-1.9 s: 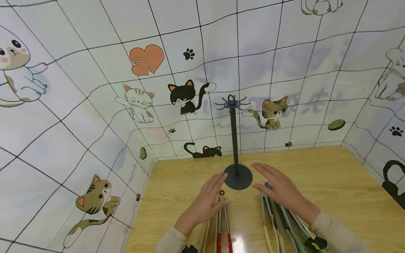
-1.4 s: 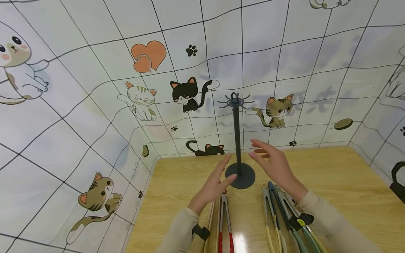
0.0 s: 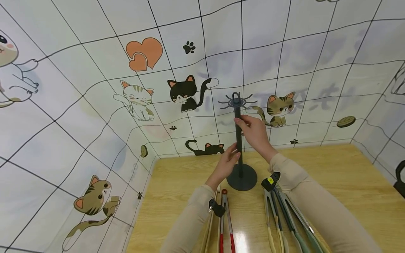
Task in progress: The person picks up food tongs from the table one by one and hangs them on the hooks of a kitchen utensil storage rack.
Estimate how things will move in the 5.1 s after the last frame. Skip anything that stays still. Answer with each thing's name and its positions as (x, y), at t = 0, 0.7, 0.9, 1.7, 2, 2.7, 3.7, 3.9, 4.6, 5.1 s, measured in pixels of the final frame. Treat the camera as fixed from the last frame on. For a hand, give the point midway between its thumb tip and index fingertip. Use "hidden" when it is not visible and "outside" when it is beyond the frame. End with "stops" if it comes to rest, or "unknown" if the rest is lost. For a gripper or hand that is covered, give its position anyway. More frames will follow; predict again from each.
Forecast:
dark gray utensil rack with hooks: (239, 143) (242, 153) (243, 154) (245, 165) (245, 168) (246, 174) (248, 177) stops
pale pink plastic tongs: hidden hidden hidden (208, 206) (208, 206) (208, 206) (208, 206) (208, 206) (207, 224) (206, 224)
left hand: (242, 147) (244, 158) (245, 160) (247, 171) (247, 174) (248, 181) (218, 181) (211, 189) (208, 203) (208, 203)
right hand: (238, 118) (241, 129) (241, 131) (242, 142) (243, 145) (245, 151) (268, 139) (266, 139) (246, 147) (243, 146)

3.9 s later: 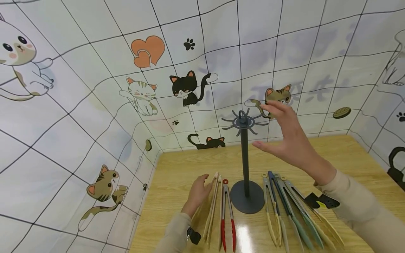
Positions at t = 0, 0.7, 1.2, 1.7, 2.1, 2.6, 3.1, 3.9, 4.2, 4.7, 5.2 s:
pale pink plastic tongs: (207, 205) (208, 203) (208, 204) (207, 194) (206, 181) (209, 161) (213, 153) (220, 151) (222, 151) (225, 154) (226, 153)
left hand: (212, 179) (210, 193) (210, 192) (208, 184) (209, 170) (210, 157) (212, 149) (219, 150) (222, 152) (226, 152) (226, 152)
right hand: (260, 126) (243, 134) stops

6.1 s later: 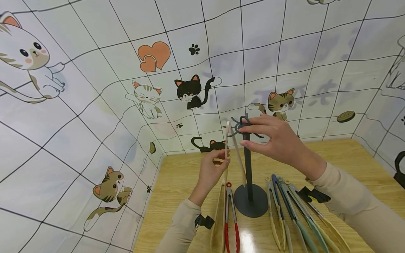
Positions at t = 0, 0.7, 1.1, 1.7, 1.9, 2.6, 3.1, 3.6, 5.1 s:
pale pink plastic tongs: (232, 154) (239, 148) stops
cream plastic tongs: (220, 214) (220, 214) (220, 214) (220, 214) (220, 214) (219, 213) (219, 213) (214, 207) (217, 157)
left hand: (232, 156) (229, 161) (224, 167) (222, 185) (221, 190) (221, 198) (221, 198) (216, 192) (216, 150)
right hand: (245, 138) (249, 138) (248, 139) (249, 137) (249, 137) (250, 141) (251, 142) (250, 142) (256, 138)

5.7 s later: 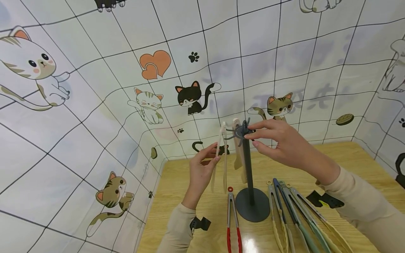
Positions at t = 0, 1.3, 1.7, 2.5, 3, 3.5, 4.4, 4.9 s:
cream plastic tongs: (220, 156) (229, 156) (231, 156) (241, 150) stops
red and steel tongs: (233, 222) (233, 222) (233, 222) (233, 222) (233, 222) (234, 221) (231, 217) (224, 194)
left hand: (221, 151) (228, 152) (229, 153) (222, 159) (232, 195) (237, 205) (234, 200) (227, 178)

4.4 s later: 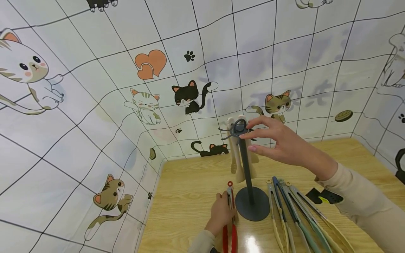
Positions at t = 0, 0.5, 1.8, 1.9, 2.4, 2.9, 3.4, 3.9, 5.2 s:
red and steel tongs: (230, 217) (223, 195) (217, 159) (218, 159) (223, 160) (226, 159) (228, 159) (229, 158) (237, 162)
left hand: (233, 200) (225, 178) (220, 151) (221, 152) (225, 153) (228, 153) (229, 152) (230, 152) (223, 141)

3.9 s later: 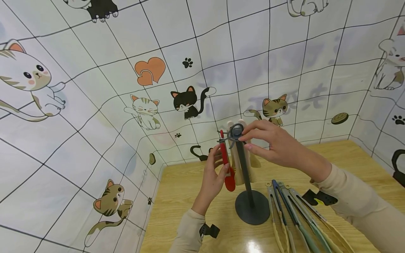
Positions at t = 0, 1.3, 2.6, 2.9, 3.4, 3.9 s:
red and steel tongs: (226, 160) (236, 165) stops
left hand: (228, 155) (220, 143) (246, 141) stops
right hand: (247, 145) (248, 146) (251, 150) (265, 141) (295, 185) (303, 203)

